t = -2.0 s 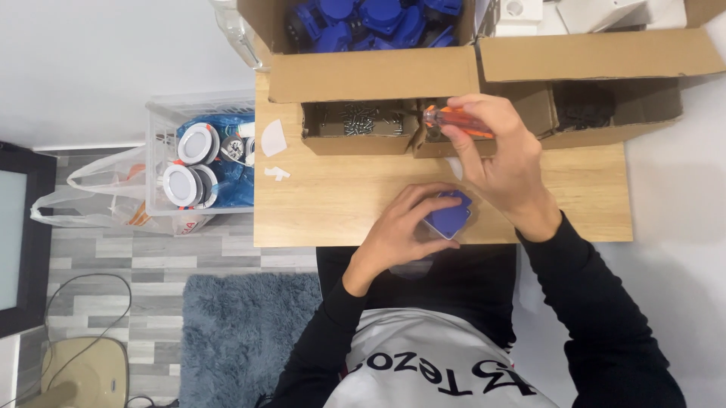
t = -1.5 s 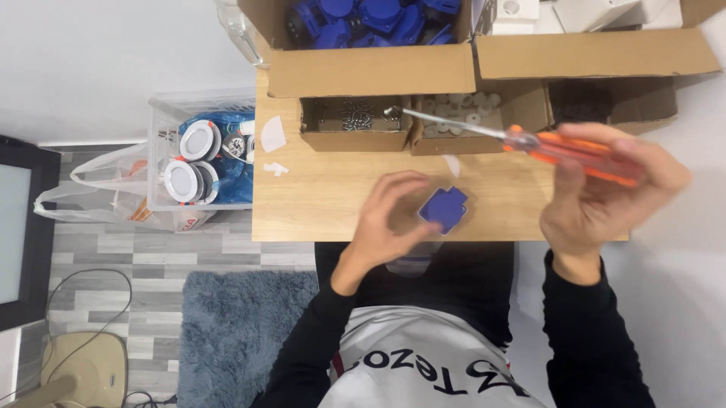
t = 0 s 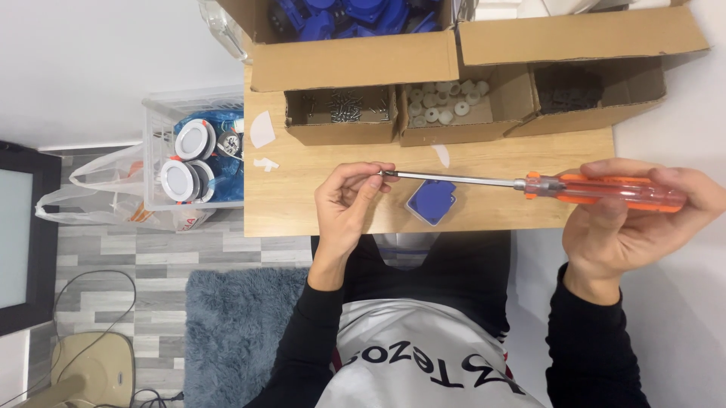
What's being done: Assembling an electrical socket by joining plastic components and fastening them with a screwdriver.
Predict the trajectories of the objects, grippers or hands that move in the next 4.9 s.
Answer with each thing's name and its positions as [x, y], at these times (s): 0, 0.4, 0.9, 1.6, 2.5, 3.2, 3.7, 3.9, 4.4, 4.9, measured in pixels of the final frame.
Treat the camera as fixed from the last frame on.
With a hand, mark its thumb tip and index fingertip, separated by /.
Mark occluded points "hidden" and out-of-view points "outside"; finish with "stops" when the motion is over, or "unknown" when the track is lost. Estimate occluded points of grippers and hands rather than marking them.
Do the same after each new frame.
orange-handled screwdriver: [542, 186] [543, 183] [586, 186] [551, 165] [526, 172] [523, 181] [531, 174] [525, 187] [523, 188] [516, 189]
small metal screw: [380, 172] [382, 180] [426, 216] [459, 195] stops
left hand: [381, 183]/[378, 169] [383, 188]/[383, 178] [411, 249]/[429, 204] [446, 233]/[441, 197] [440, 235]/[444, 195] stops
right hand: [613, 203]/[662, 175] [598, 190]/[652, 170] [661, 171]/[665, 142] [574, 153]/[671, 97] [494, 169]/[572, 97] [504, 184]/[559, 130] [567, 200]/[583, 120] [570, 207]/[573, 145] [482, 179]/[563, 137] [548, 213]/[562, 160]

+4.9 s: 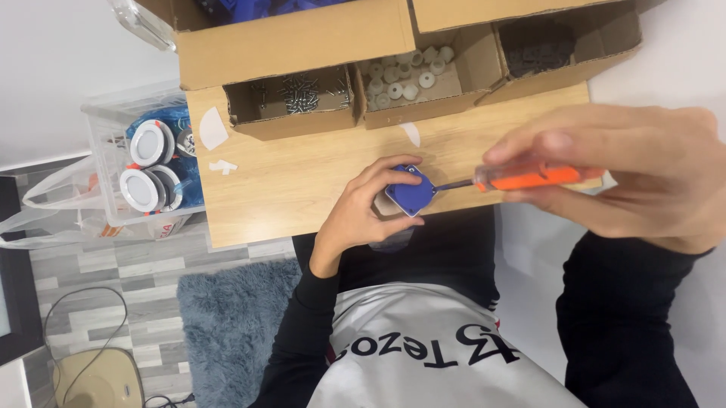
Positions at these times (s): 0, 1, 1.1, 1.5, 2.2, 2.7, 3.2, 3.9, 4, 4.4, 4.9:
right hand: [531, 198]/[540, 146] [493, 187]/[524, 134] [475, 167]/[521, 129] [538, 186]/[536, 107] [476, 218]/[501, 123] [491, 181]/[512, 133] [539, 191]/[530, 130] [535, 190]/[524, 129] [513, 192]/[524, 125] [483, 185]/[519, 99] [476, 167]/[510, 121]

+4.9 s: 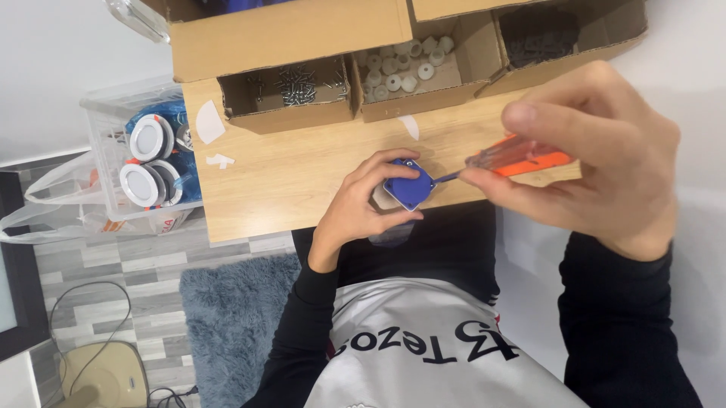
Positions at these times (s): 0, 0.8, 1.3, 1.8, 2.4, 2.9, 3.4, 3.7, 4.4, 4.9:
orange-handled screwdriver: [482, 164] [481, 158] [445, 101] [344, 77] [413, 97] [505, 161] [539, 177] [541, 170] [564, 145] [555, 178]
small metal screw: hidden hidden hidden hidden [308, 80] [340, 142] [344, 156] [341, 158] [364, 180] [430, 227]
left hand: [421, 220]/[416, 177] [420, 217]/[417, 178] [424, 219]/[410, 165] [425, 209]/[404, 156] [411, 203]/[386, 155] [350, 141]/[333, 119] [353, 157]/[348, 141] [351, 159]/[344, 141] [374, 184]/[369, 169] [399, 219]/[416, 178]
right hand: [473, 161]/[507, 113] [475, 158]/[536, 75] [513, 95]/[564, 67] [351, 92]/[359, 60] [449, 111]/[480, 93] [568, 171]/[630, 164] [617, 187]/[687, 175] [616, 177]/[682, 163] [616, 145]/outside [599, 151]/outside

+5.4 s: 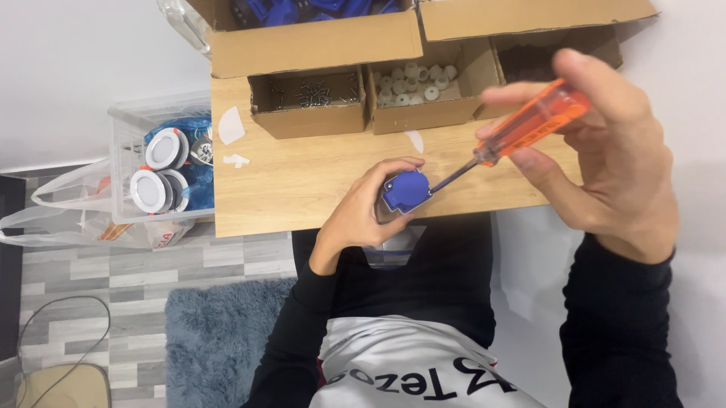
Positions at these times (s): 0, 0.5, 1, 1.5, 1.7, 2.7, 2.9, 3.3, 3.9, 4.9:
orange-handled screwdriver: [492, 148] [492, 144] [487, 153] [483, 156] [486, 157] [486, 153] [488, 159] [490, 162] [477, 153] [470, 159]
left hand: [408, 221]/[415, 169] [412, 223]/[425, 180] [410, 223]/[425, 180] [410, 223]/[425, 180] [412, 223]/[424, 181] [412, 223]/[424, 180] [413, 223]/[426, 180] [415, 223]/[425, 181] [416, 226]/[420, 187] [415, 226]/[420, 186]
right hand: [510, 162]/[561, 61] [458, 125]/[542, 57] [501, 175]/[530, 79] [499, 171]/[522, 82] [510, 174]/[533, 88] [475, 164]/[513, 89] [458, 147]/[498, 97] [531, 173]/[522, 98] [439, 147]/[509, 75] [503, 178]/[479, 102]

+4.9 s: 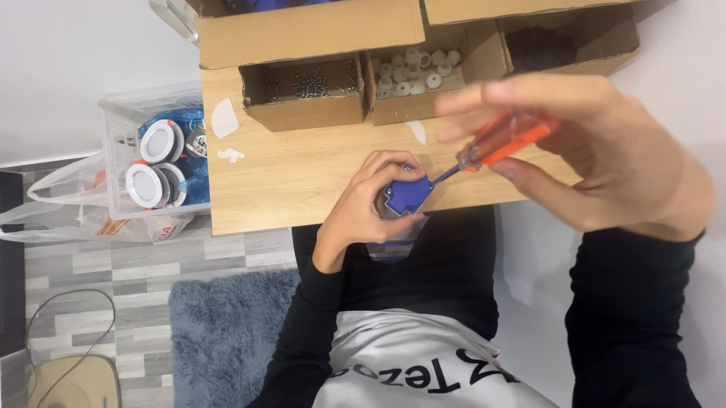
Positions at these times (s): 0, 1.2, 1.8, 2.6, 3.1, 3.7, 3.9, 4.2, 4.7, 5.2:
orange-handled screwdriver: [475, 155] [469, 154] [467, 151] [492, 77] [350, 67] [331, 64] [338, 64] [378, 81] [488, 156] [527, 188]
blue and white socket: [407, 192] [409, 191] [409, 191] [407, 201] [409, 199] [406, 170] [407, 171] [403, 174] stops
small metal screw: hidden hidden hidden hidden hidden hidden hidden [290, 64] [329, 126] [365, 155]
left hand: [417, 221]/[421, 180] [418, 221]/[422, 180] [419, 221]/[423, 179] [428, 228]/[423, 178] [434, 217]/[431, 171] [436, 207]/[419, 144] [436, 209]/[417, 144] [427, 206]/[397, 137] [332, 150]/[315, 118] [371, 163]/[370, 146]
right hand: [510, 174]/[486, 93] [450, 147]/[478, 86] [459, 152]/[483, 71] [556, 67]/[555, 28] [373, 86]/[383, 52] [337, 80]/[345, 59] [344, 79]/[354, 58] [396, 100]/[424, 81] [537, 169]/[593, 166] [579, 202]/[635, 199]

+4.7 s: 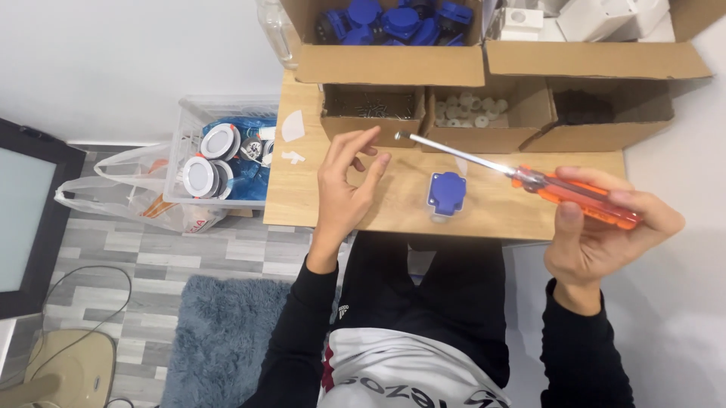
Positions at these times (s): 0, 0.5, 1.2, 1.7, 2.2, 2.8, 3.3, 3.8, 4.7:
orange-handled screwdriver: [530, 180] [558, 214] [559, 222] [566, 227] [561, 229] [565, 217] [597, 199] [557, 171] [527, 154]
small metal screw: [398, 135] [420, 166] [409, 185] [411, 191] [406, 193] [412, 195] [466, 216] [469, 204] [471, 205]
left hand: [388, 159]/[381, 130] [420, 175]/[422, 161] [410, 197]/[409, 183] [414, 200]/[413, 190] [411, 200]/[412, 191] [418, 202]/[417, 193] [428, 227]/[456, 189] [446, 231]/[455, 194] [448, 232]/[453, 194]
right hand: [571, 196]/[620, 198] [603, 232]/[653, 235] [610, 237]/[655, 235] [616, 240]/[661, 237] [612, 246]/[657, 240] [610, 223]/[653, 210] [671, 187]/[660, 161] [592, 156]/[674, 107] [504, 122]/[582, 68]

